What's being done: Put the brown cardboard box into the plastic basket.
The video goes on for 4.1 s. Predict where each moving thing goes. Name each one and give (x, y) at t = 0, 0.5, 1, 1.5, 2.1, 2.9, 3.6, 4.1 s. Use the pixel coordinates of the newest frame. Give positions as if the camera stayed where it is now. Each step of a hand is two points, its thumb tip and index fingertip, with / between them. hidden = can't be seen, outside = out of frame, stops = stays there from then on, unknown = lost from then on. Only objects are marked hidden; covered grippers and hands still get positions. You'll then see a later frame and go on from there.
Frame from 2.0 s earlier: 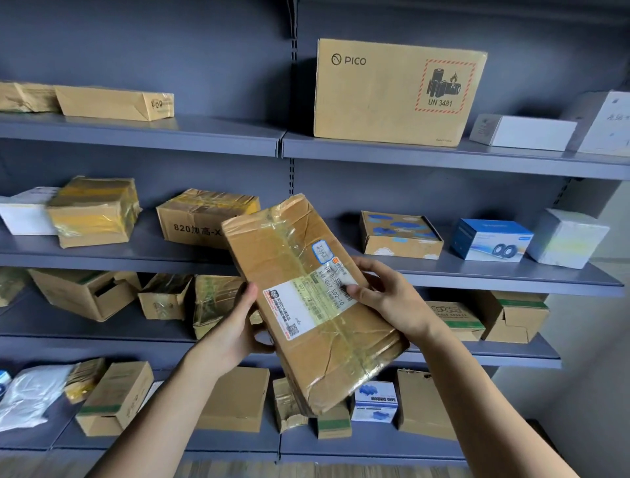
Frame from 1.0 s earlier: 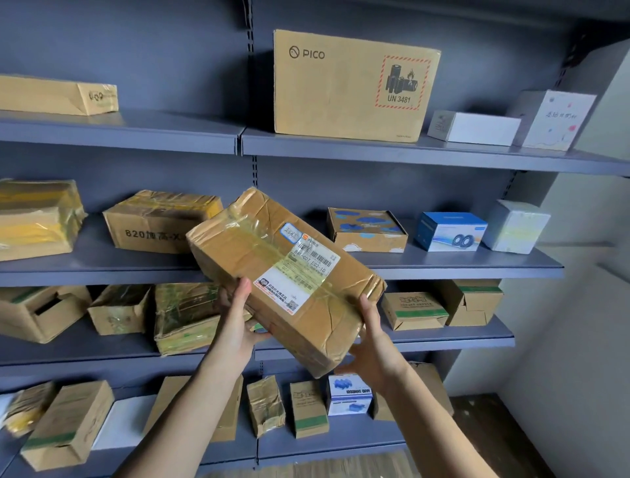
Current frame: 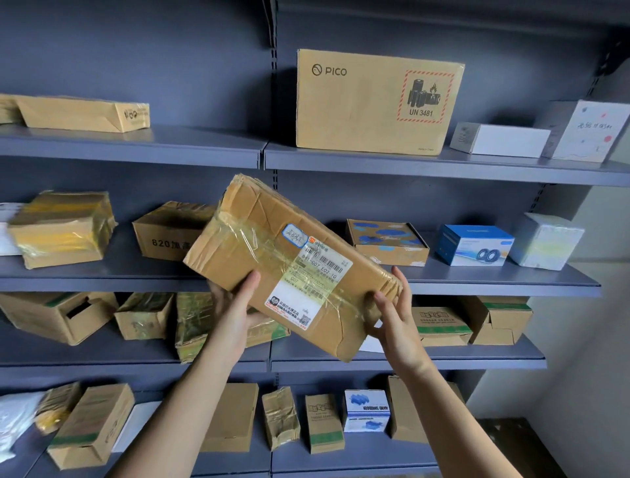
flat brown cardboard box with clear tape and shipping label: (292, 266) (282, 270) (277, 269) (296, 293) (454, 408) outside outside outside
left hand: (262, 271)/(236, 260) (262, 304)/(213, 261) (236, 271)/(195, 241) (247, 271)/(221, 259) (405, 369)/(356, 317) outside outside outside
right hand: (374, 294)/(389, 266) (351, 288)/(355, 274) (355, 277)/(357, 270) (345, 289)/(378, 278) (506, 407)/(598, 402) outside outside outside

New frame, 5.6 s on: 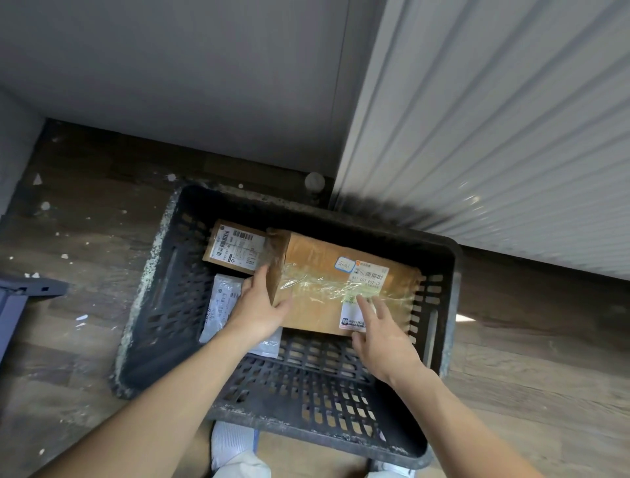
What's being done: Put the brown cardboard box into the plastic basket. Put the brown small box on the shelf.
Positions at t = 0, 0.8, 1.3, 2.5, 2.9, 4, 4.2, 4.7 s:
flat brown cardboard box with clear tape and shipping label: (340, 288) (332, 315) (321, 334) (257, 332) (234, 347) hidden hidden hidden
left hand: (291, 293)/(265, 260) (284, 283)/(275, 261) (261, 319)/(253, 301) (205, 334)/(193, 307) (202, 358)/(197, 321) unknown
right hand: (356, 326)/(361, 288) (348, 341)/(339, 352) (347, 366)/(344, 383) (296, 370)/(317, 346) (277, 369)/(294, 332) unknown

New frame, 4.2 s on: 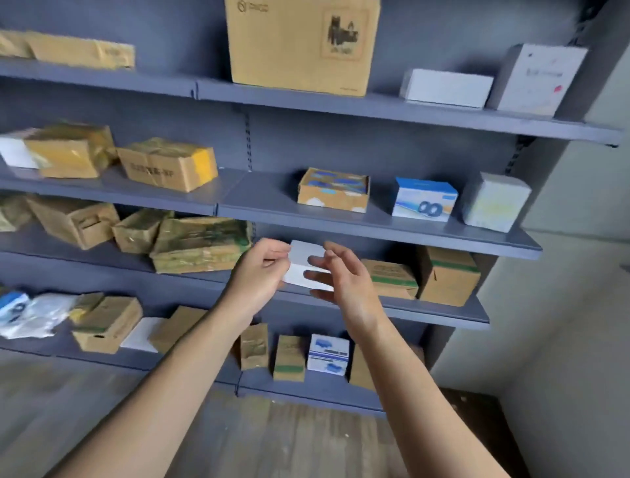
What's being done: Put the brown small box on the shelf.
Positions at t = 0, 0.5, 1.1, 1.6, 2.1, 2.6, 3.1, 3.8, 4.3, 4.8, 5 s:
open brown box printed 820-XF: (169, 164) (169, 164) (169, 164) (167, 164) (163, 161) (159, 158) (160, 158) (147, 164) (153, 150) (149, 158) (146, 164)
left hand: (283, 259)/(291, 247) (69, 193)/(75, 180) (85, 152)/(90, 145) (120, 161)/(117, 150) (117, 138)/(116, 135) (128, 144)/(112, 142) (148, 154)/(156, 172) (90, 124)/(107, 142) (116, 151)/(123, 159) (94, 135)/(105, 154) (94, 134)/(100, 150)
right hand: (328, 254)/(319, 246) (120, 195)/(124, 180) (155, 159)/(156, 152) (175, 173)/(186, 170) (177, 143)/(189, 164) (166, 149)/(174, 164) (152, 158)/(190, 171) (144, 143)/(172, 169) (130, 141)/(178, 154) (176, 142)/(182, 162) (171, 144)/(169, 166)

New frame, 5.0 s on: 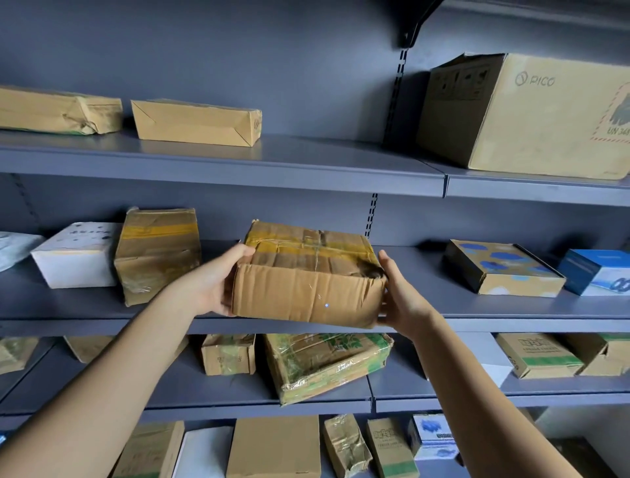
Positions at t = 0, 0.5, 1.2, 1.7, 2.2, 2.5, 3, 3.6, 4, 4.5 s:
open brown box printed 820-XF: (309, 275) (306, 256) (294, 260) (287, 274) (309, 261) (314, 261) (309, 273) (309, 266) (302, 263) (301, 269)
left hand: (256, 250)/(259, 269) (309, 260)/(305, 280) (258, 248)/(271, 266) (251, 256)/(261, 266) (274, 241)/(273, 251) (248, 252)/(243, 245) (244, 246)/(227, 254) (226, 226)/(235, 245) (240, 253)/(234, 249) (246, 283)/(247, 257)
right hand: (376, 254)/(353, 278) (339, 262)/(362, 270) (335, 297)/(348, 249) (333, 305)/(342, 253) (329, 311)/(343, 244) (341, 314)/(373, 252) (378, 268)/(363, 273) (373, 256)/(353, 260) (362, 262)/(351, 268) (347, 274)/(342, 266)

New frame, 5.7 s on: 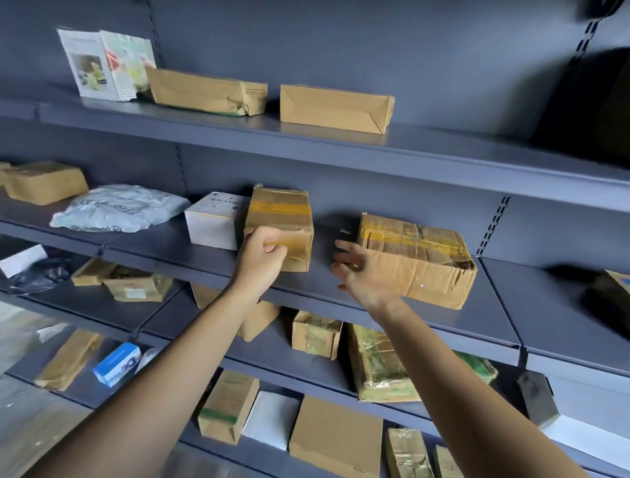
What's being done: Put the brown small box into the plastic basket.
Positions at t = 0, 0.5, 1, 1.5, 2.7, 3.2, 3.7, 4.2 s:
small brown box with yellow tape band and white label: (281, 227) (270, 226) (264, 241) (253, 257) (206, 245) (204, 247) (211, 259) (207, 262)
left hand: (278, 247)/(283, 232) (243, 223)/(245, 229) (235, 244)/(235, 242) (237, 274)/(223, 230) (187, 248)/(199, 239) (177, 250)/(194, 223) (171, 252)/(203, 245) (171, 258)/(199, 245)
right hand: (335, 264)/(335, 244) (299, 231)/(305, 233) (288, 236)/(297, 250) (261, 275)/(299, 252) (235, 250)/(241, 241) (197, 253)/(273, 237) (258, 270)/(256, 247) (223, 289)/(240, 273)

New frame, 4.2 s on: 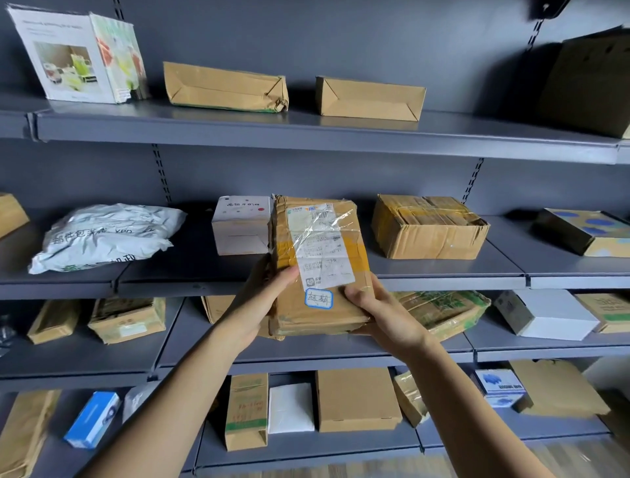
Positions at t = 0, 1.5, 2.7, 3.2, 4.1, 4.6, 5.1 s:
small brown box with yellow tape band and white label: (320, 265) outside outside outside outside outside outside
left hand: (303, 268)/(297, 252) outside outside outside outside outside outside
right hand: (345, 286)/(338, 270) outside outside outside outside outside outside

